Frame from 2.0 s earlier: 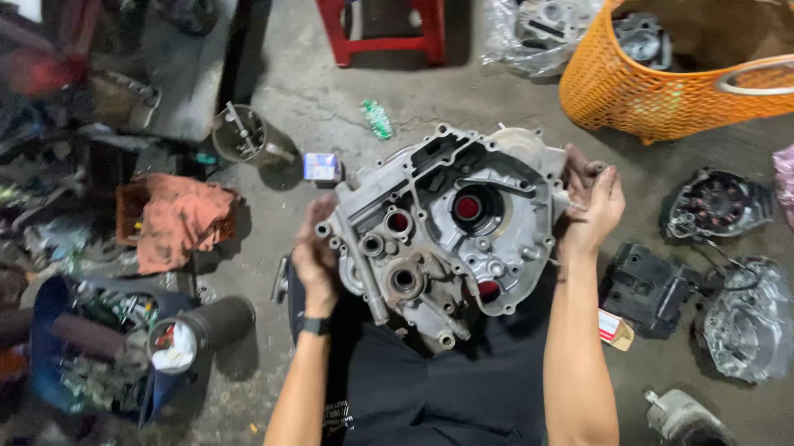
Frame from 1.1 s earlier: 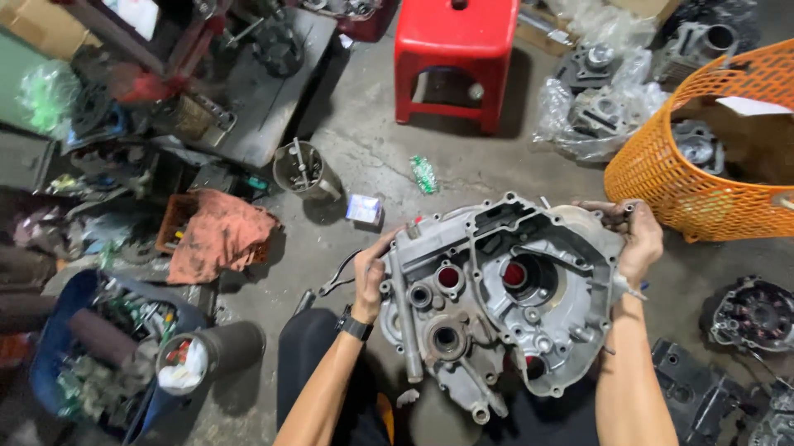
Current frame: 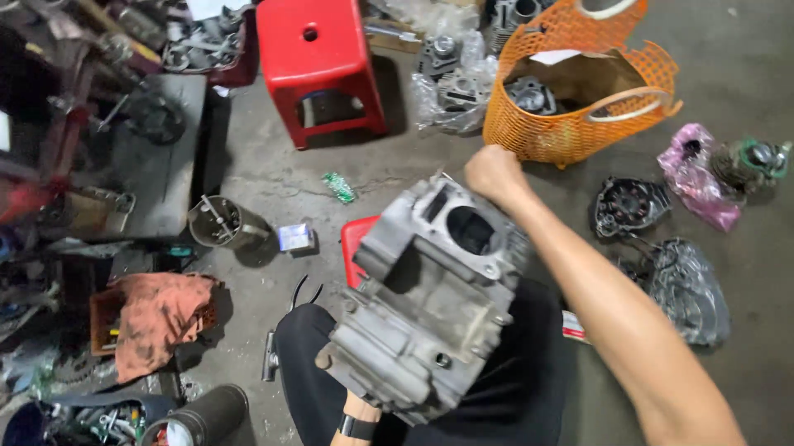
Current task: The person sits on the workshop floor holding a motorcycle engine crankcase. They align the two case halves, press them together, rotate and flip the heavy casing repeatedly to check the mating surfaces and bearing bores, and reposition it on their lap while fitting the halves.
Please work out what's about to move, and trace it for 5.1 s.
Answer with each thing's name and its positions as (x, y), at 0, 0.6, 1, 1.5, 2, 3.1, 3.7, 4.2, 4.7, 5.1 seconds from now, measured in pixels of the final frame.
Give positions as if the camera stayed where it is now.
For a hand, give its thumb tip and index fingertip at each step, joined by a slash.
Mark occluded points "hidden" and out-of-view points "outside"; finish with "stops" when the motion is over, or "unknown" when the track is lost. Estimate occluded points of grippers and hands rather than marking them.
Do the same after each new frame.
aluminium engine crankcase: (424, 297) (418, 287) (396, 281) (396, 272) (383, 267) (391, 268) (392, 277) (421, 276) (453, 267) (465, 271)
left hand: (363, 334)/(385, 319) (398, 355)/(407, 352) (357, 361)/(373, 343) (362, 320)/(380, 306) (358, 327)/(370, 329) (356, 309)/(376, 306) (338, 333)/(352, 322) (320, 341)/(319, 320) (479, 347)/(408, 283) (455, 343)/(394, 291)
right hand: (473, 167)/(479, 174) (478, 171)/(478, 174) (471, 171)/(471, 172) (468, 173)/(465, 175) (466, 165)/(465, 172) (462, 164)/(462, 174) (470, 163)/(471, 173) (485, 164)/(484, 172) (490, 160)/(487, 173) (554, 148)/(546, 144)

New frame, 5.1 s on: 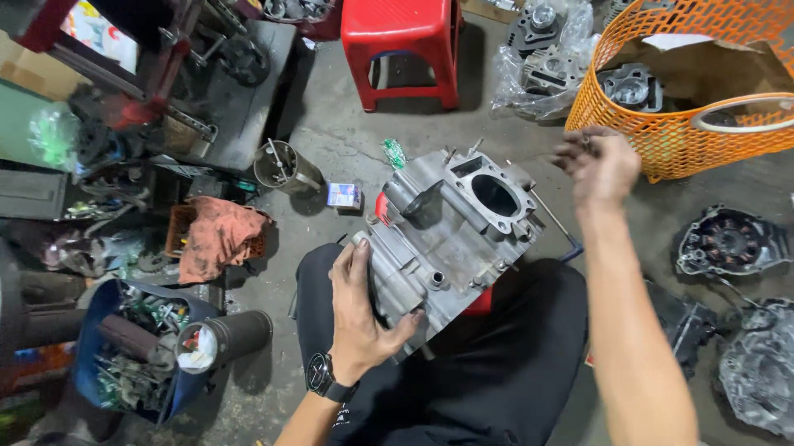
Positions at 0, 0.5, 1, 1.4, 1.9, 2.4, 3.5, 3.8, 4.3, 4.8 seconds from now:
aluminium engine crankcase: (444, 244) (422, 242) (430, 244) (436, 243) (427, 239) (419, 235) (369, 252) (409, 254) (425, 263) (419, 257)
left hand: (418, 314)/(362, 243) (410, 317)/(346, 251) (414, 311)/(356, 245) (411, 313)/(354, 248) unknown
right hand: (599, 138)/(589, 132) (451, 303)/(464, 291) (510, 285)/(506, 262) (643, 179)/(637, 189) (626, 250)/(623, 249) (630, 242)/(632, 237) (508, 338)/(508, 329) (459, 346)/(480, 327) (466, 345)/(481, 328) (519, 311)/(512, 300)

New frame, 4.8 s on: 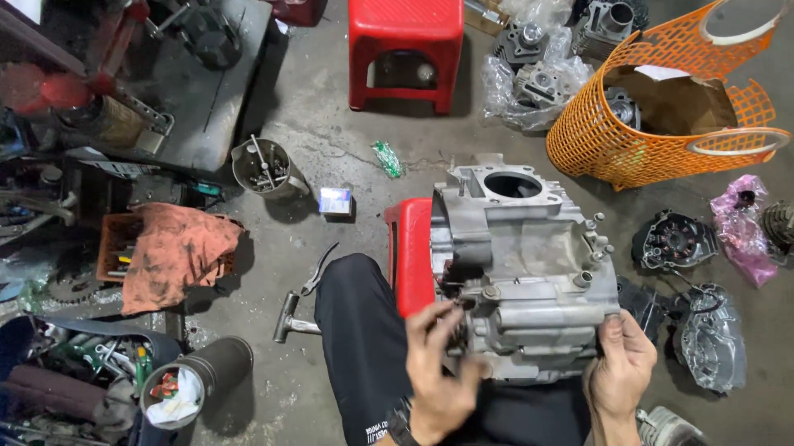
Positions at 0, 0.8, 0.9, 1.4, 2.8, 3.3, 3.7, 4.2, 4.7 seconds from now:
aluminium engine crankcase: (524, 273) (514, 271) (516, 274) (523, 270) (516, 281) (546, 311) (527, 275) (538, 266) (504, 238)
left hand: (480, 354)/(455, 303) (496, 340)/(442, 282) (509, 339)/(445, 276) (520, 338)/(446, 259) (487, 335)/(461, 285) (468, 267)/(464, 248) (456, 216)/(456, 218) (507, 379)/(448, 293) (483, 334)/(431, 273)
right hand: (614, 318)/(597, 308) (581, 313)/(565, 307) (580, 314)/(565, 310) (582, 308)/(573, 318) (576, 346)/(570, 326) (619, 299)/(594, 292) (603, 250)/(584, 246) (612, 213)/(591, 212) (606, 264)/(588, 258)

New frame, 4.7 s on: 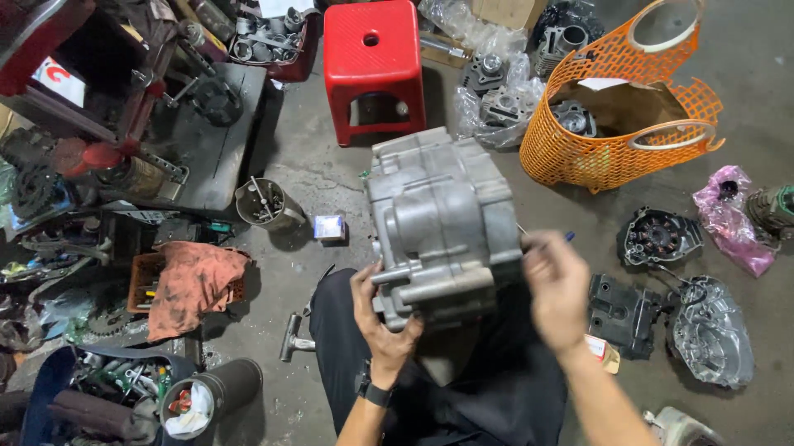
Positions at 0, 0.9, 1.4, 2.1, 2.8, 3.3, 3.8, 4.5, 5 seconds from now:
aluminium engine crankcase: (440, 229) (453, 264) (489, 251) (491, 238) (481, 236) (486, 240) (485, 240) (486, 242) (494, 236)
left hand: (424, 311)/(383, 265) (424, 294)/(390, 267) (465, 237)/(433, 212) (480, 241)/(443, 203) (473, 237)/(441, 198) (484, 254)/(448, 197) (480, 255)/(441, 201) (480, 265)/(443, 205) (483, 261)/(448, 204)
right hand: (528, 244)/(518, 242) (521, 245)/(517, 264) (542, 222)/(533, 240) (540, 223)/(538, 239) (526, 240)/(517, 231) (536, 233)/(521, 225) (531, 235)/(521, 240) (535, 236)/(528, 252) (540, 233)/(536, 247)

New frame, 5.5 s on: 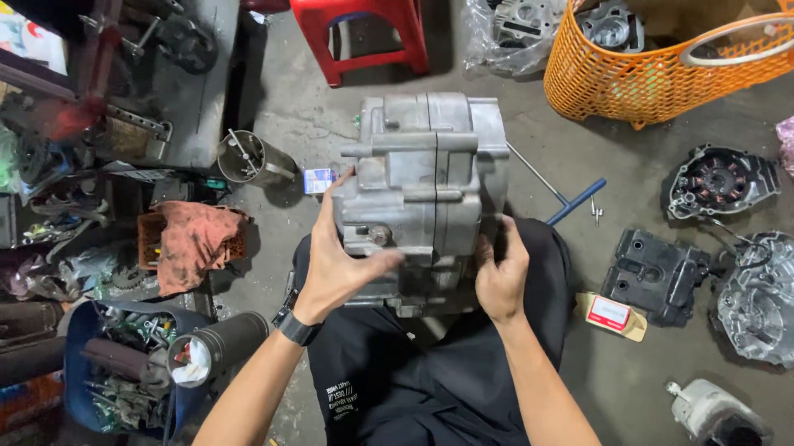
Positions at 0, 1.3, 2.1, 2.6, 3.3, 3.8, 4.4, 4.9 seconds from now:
aluminium engine crankcase: (419, 201) (412, 201) (397, 219) (390, 230) (378, 231) (373, 226) stops
left hand: (402, 257)/(355, 169) (391, 268)/(346, 182) (339, 247)/(324, 196) (310, 212)/(324, 187) (308, 238)/(314, 198) (301, 238)/(312, 199) (303, 237)/(314, 199) (297, 234)/(317, 197)
right hand: (478, 232)/(482, 216) (474, 232)/(469, 224) (470, 212)/(457, 206) (465, 191)/(454, 204) (475, 197)/(462, 194) (473, 197)/(463, 194) stops

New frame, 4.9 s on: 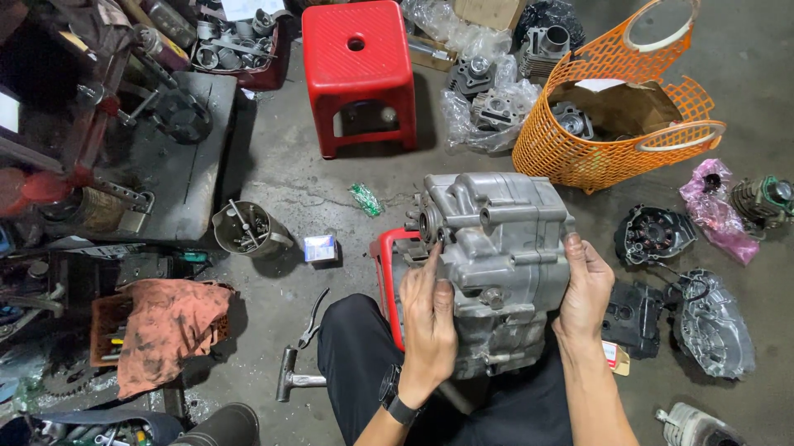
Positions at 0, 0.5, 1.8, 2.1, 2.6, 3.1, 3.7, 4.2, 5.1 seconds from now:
aluminium engine crankcase: (490, 269) (494, 269) (518, 251) (521, 249) (524, 247) (519, 250) (526, 242) (527, 247) (508, 268)
left hand: (443, 282)/(437, 247) (446, 281)/(440, 248) (448, 266)/(449, 252) (460, 271)/(446, 246) (474, 272)/(440, 244) (463, 276)/(430, 251) (491, 266)/(467, 238) (490, 278)/(460, 239) (497, 312)/(452, 259)
right hand: (574, 240)/(557, 242) (576, 242)/(559, 246) (571, 235)/(567, 244) (571, 237)/(568, 242) (573, 236)/(570, 242) (572, 238)/(569, 245) (573, 237)/(572, 252) (593, 239)/(581, 248) (591, 246)/(579, 250)

